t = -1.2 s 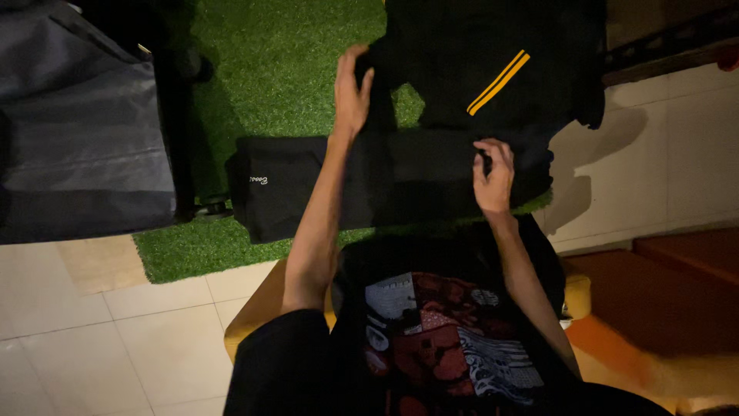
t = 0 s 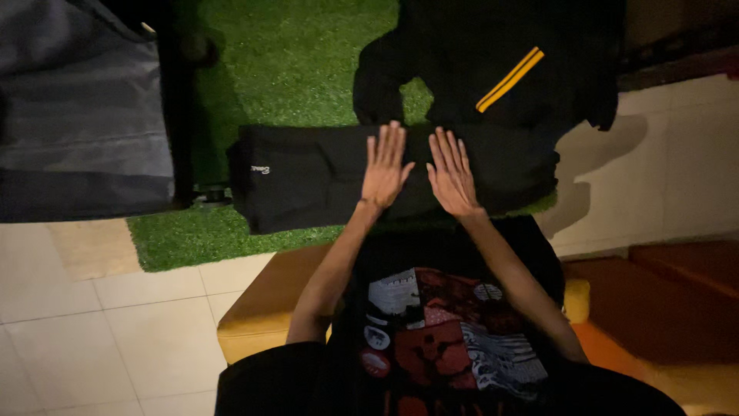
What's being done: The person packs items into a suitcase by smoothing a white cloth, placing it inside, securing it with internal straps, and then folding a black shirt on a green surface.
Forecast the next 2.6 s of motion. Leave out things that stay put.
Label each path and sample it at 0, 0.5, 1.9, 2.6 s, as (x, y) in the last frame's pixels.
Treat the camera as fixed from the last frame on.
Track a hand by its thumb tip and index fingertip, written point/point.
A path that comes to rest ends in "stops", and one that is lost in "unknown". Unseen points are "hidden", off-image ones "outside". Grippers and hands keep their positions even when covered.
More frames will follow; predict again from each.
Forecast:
left hand: (410, 161)/(401, 130) (415, 168)/(403, 136) (448, 192)/(449, 162) (407, 158)/(418, 149)
right hand: (432, 165)/(438, 136) (474, 155)/(492, 126) (493, 166)/(503, 151) (440, 170)/(459, 142)

